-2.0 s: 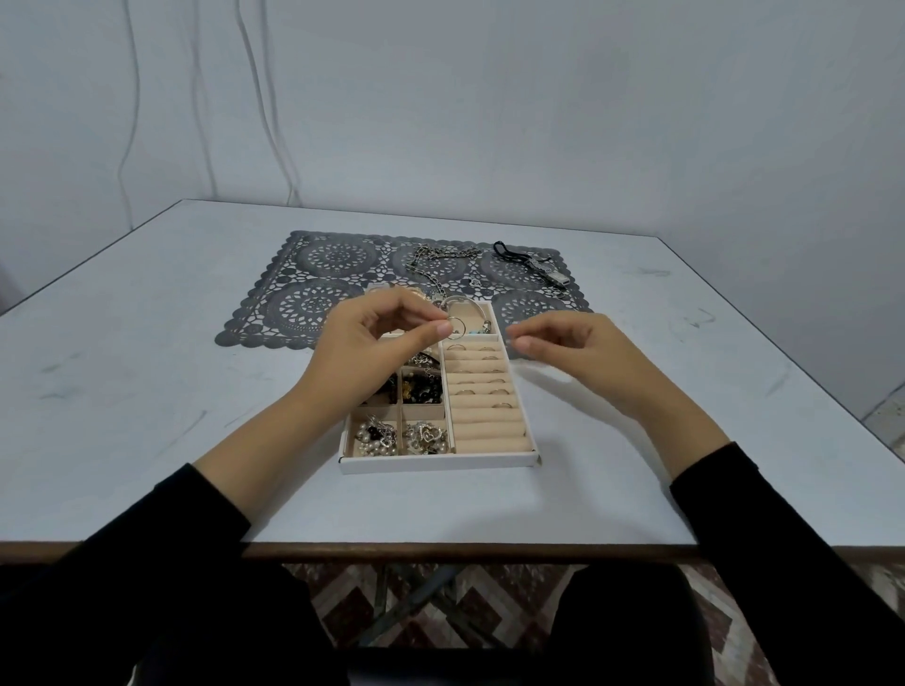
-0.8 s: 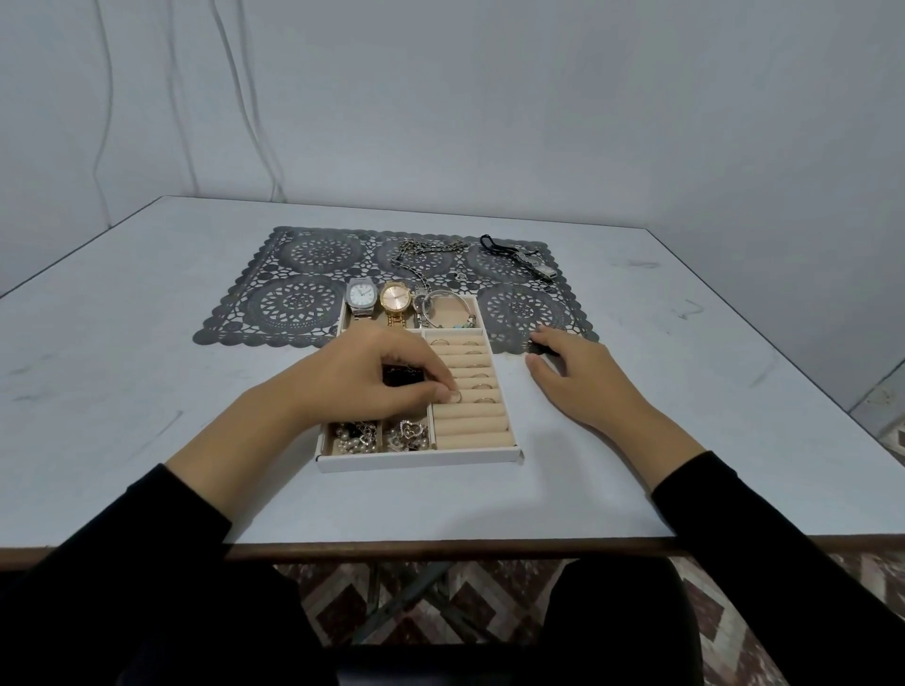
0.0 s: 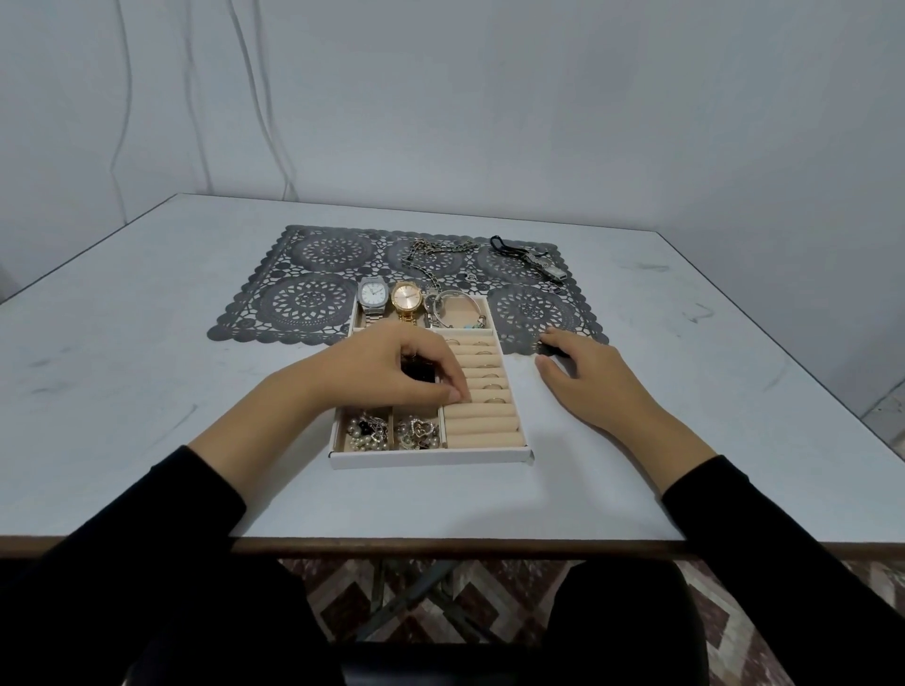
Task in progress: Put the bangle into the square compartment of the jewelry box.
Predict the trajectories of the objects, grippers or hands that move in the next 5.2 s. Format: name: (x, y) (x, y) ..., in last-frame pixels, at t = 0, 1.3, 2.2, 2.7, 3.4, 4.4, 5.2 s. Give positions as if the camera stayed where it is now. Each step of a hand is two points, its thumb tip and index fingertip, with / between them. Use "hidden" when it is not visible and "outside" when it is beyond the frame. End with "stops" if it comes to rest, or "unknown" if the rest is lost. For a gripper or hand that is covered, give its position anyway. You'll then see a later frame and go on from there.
small metal earring: hidden hidden (469, 272) (469, 272) (469, 272) (461, 272) (448, 247)
left hand: (458, 392)/(468, 388) (391, 258)/(407, 253) (413, 258)/(426, 248) (436, 261)/(452, 252) (445, 269)/(464, 259) (456, 267)/(458, 264) (443, 240)/(443, 241)
right hand: (544, 354)/(539, 342) (490, 280)/(488, 269) (483, 257)/(476, 256) (489, 261)/(478, 256) (490, 258)/(481, 254) (487, 264)/(483, 260) (488, 252)/(489, 247)

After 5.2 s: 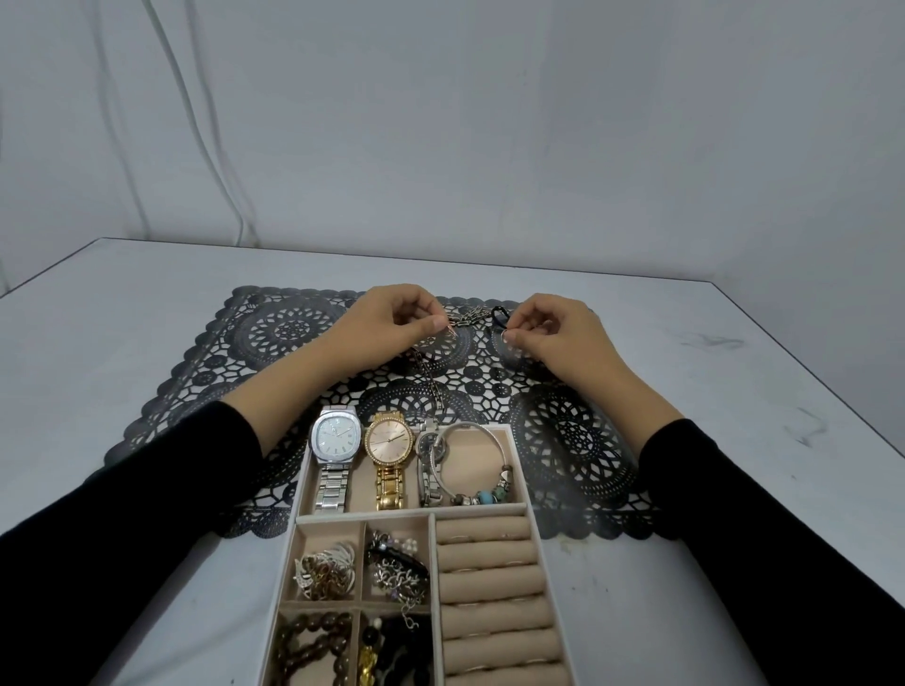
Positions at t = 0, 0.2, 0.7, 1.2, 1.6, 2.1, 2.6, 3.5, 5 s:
thin silver ring: (502, 337) (506, 336) (513, 345) (533, 415) (552, 572) outside outside stops
small metal earring: (451, 328) (443, 322) (377, 312) (363, 402) (382, 506) (377, 527) (374, 522) (377, 539) (327, 685)
left hand: (444, 321)/(445, 322) (437, 315)/(438, 320) (373, 311)/(373, 309) (353, 406)/(354, 394) (369, 515)/(372, 500) (362, 532)/(365, 517) (362, 528)/(363, 517) (359, 554)/(363, 532) outside/(322, 670)
right hand: (508, 336)/(509, 330) (514, 337)/(512, 329) (521, 351)/(523, 333) (541, 414)/(545, 393) (564, 581)/(559, 556) outside outside outside (606, 530)/(598, 486)

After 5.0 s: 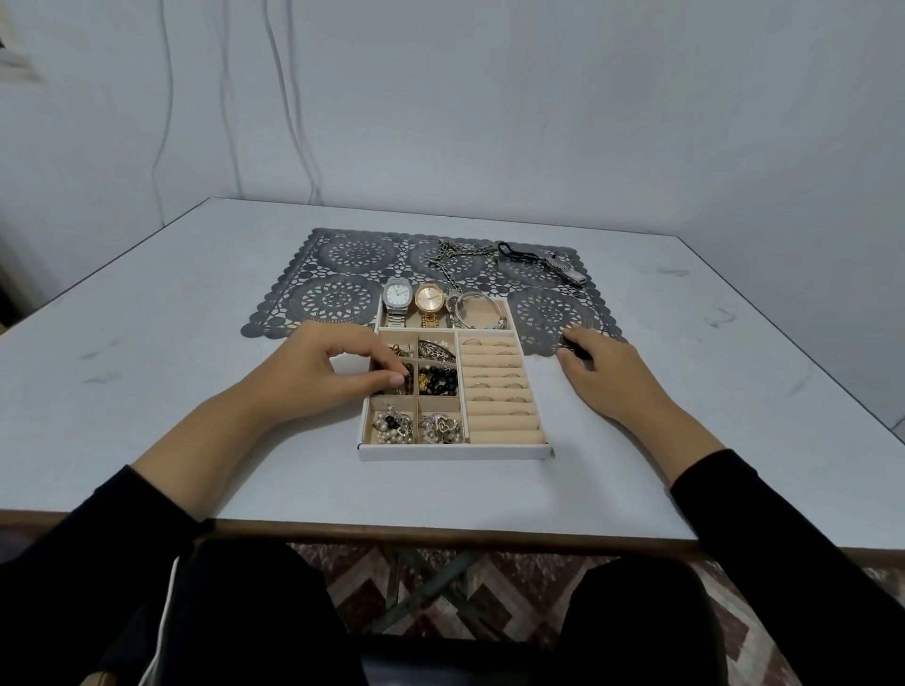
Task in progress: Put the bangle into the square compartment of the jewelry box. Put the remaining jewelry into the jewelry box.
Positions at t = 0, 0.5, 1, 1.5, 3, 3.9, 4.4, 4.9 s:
black cord bracelet: (519, 255) (519, 255) (519, 255) (519, 255) (506, 242) (496, 250) (486, 231) (429, 211)
rectangular silver watch: (573, 276) (573, 276) (573, 276) hidden hidden (543, 251) (538, 235) (523, 228)
left hand: (399, 379)/(403, 369) (399, 360)/(404, 347) (366, 291)/(369, 272) (405, 275)/(409, 255) (481, 257)/(497, 246) (473, 257)/(474, 257) (464, 239)/(466, 238) (411, 227)/(412, 220)
right hand: (562, 349)/(562, 334) (563, 348)/(563, 332) (556, 308)/(561, 296) (548, 279)/(557, 265) (527, 247)/(521, 242) (539, 264)/(530, 257) (537, 246)/(533, 237) (526, 242)/(525, 227)

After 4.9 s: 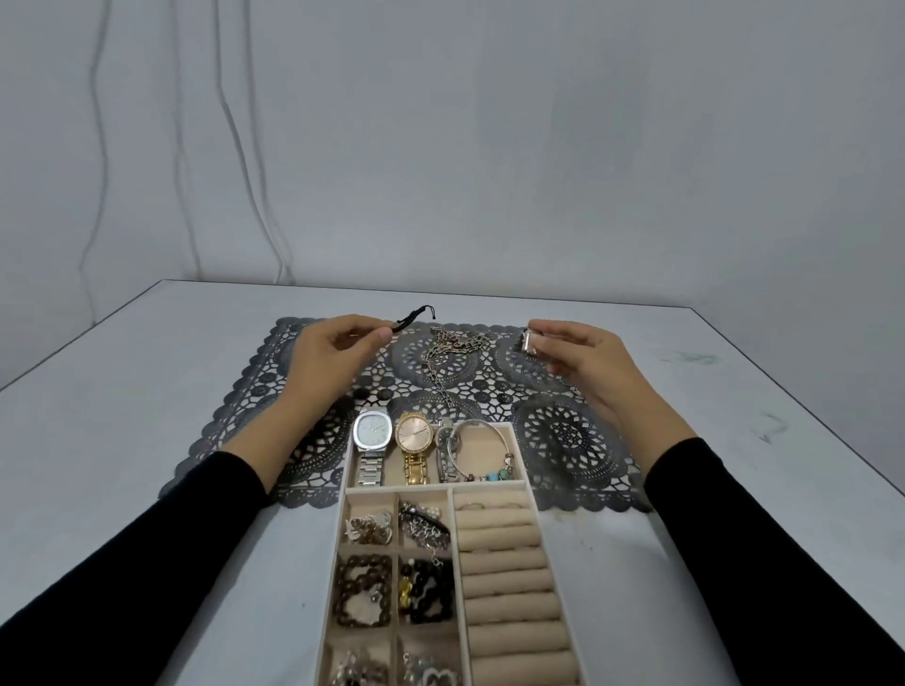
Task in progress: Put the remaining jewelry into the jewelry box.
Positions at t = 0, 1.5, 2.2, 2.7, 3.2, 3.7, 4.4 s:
black cord bracelet: (410, 318) (402, 385) (411, 394) (414, 401) stops
rectangular silver watch: (529, 342) (489, 463) (478, 465) (472, 471) (469, 471) (471, 467) (474, 457)
left hand: (388, 332)/(390, 322) (368, 413)/(371, 395) (374, 420)/(377, 404) (379, 425)/(382, 408) stops
right hand: (531, 347)/(529, 328) (492, 458)/(479, 433) (481, 464)/(472, 438) (477, 466)/(470, 443) (473, 464)/(467, 444) (476, 463)/(468, 443) (483, 445)/(476, 433)

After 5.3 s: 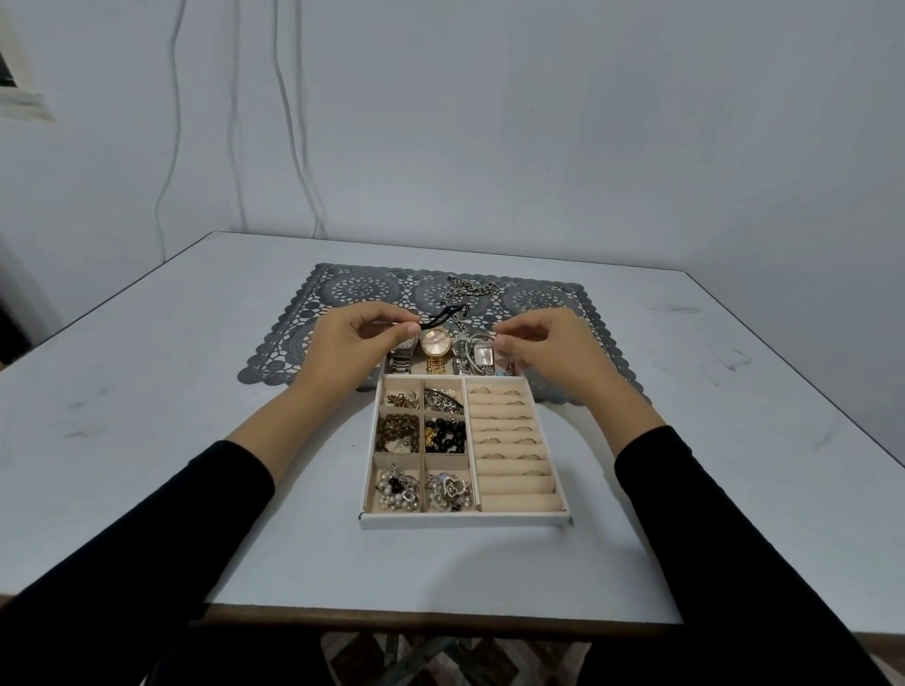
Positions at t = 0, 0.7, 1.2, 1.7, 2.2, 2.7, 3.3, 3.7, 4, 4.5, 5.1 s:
black cord bracelet: (441, 315) (456, 335) (463, 344) (447, 364) stops
left hand: (414, 328)/(416, 316) (423, 352)/(426, 337) (428, 350)/(433, 339) (411, 364)/(421, 353) (410, 369)/(420, 355) (383, 325)/(390, 313) (400, 313)/(404, 294) (428, 304)/(433, 284) (461, 304)/(474, 285) (481, 302)/(498, 294) (486, 293)/(496, 289)
right hand: (498, 341)/(494, 327) (558, 382)/(554, 365) (558, 384)/(555, 369) (558, 384)/(555, 367) (558, 384)/(555, 368) (571, 358)/(575, 341) (546, 321)/(549, 326) (509, 306)/(507, 293) (519, 296)/(504, 276) (520, 297)/(515, 294) (517, 299)/(515, 294)

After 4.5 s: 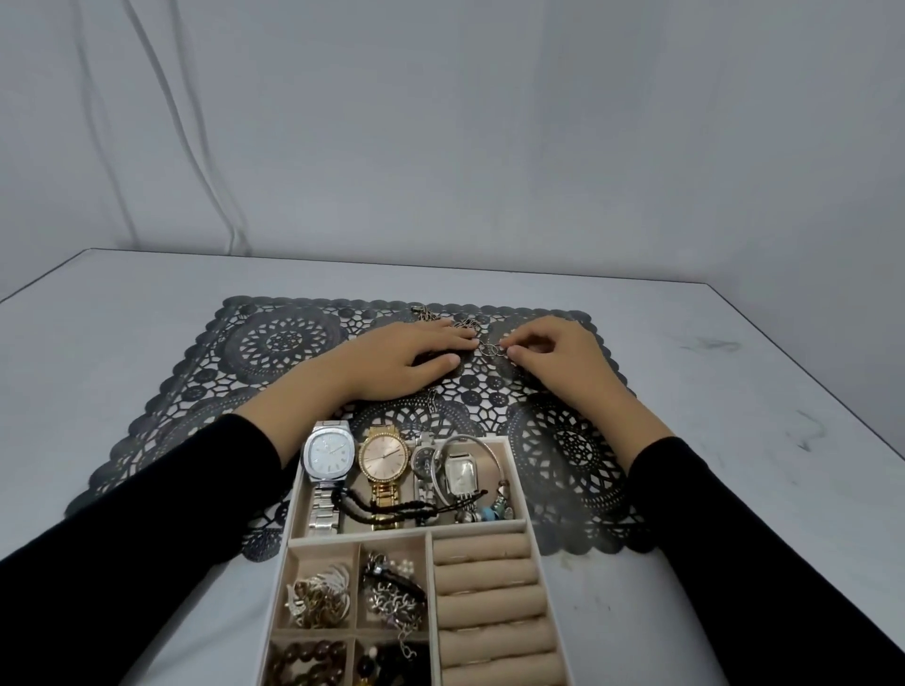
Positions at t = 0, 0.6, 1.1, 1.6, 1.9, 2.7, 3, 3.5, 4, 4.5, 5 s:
thin wire ring: (495, 349) (498, 350) (496, 351) (499, 349) (499, 348) (526, 334) (528, 346) (534, 407) (554, 546) outside outside
tiny jewelry piece: hidden hidden hidden hidden (461, 346) (429, 330) (360, 326) (323, 401) (361, 565) (366, 591) (367, 589)
left hand: (456, 357)/(478, 340) (462, 343)/(475, 334) (463, 351)/(471, 345) (462, 351)/(459, 341) (461, 351)/(452, 343) (427, 330)/(425, 323) (356, 326)/(352, 318) (320, 401)/(310, 387) (348, 573)/(346, 551) (348, 603)/(347, 559) (357, 604)/(351, 561)
right hand: (510, 346)/(502, 340) (506, 347)/(502, 339) (505, 348)/(508, 340) (506, 349)/(510, 339) (505, 350)/(509, 339) (532, 332)/(535, 327) (538, 352)/(537, 337) (545, 410)/(549, 388) (580, 553)/(574, 519) outside outside

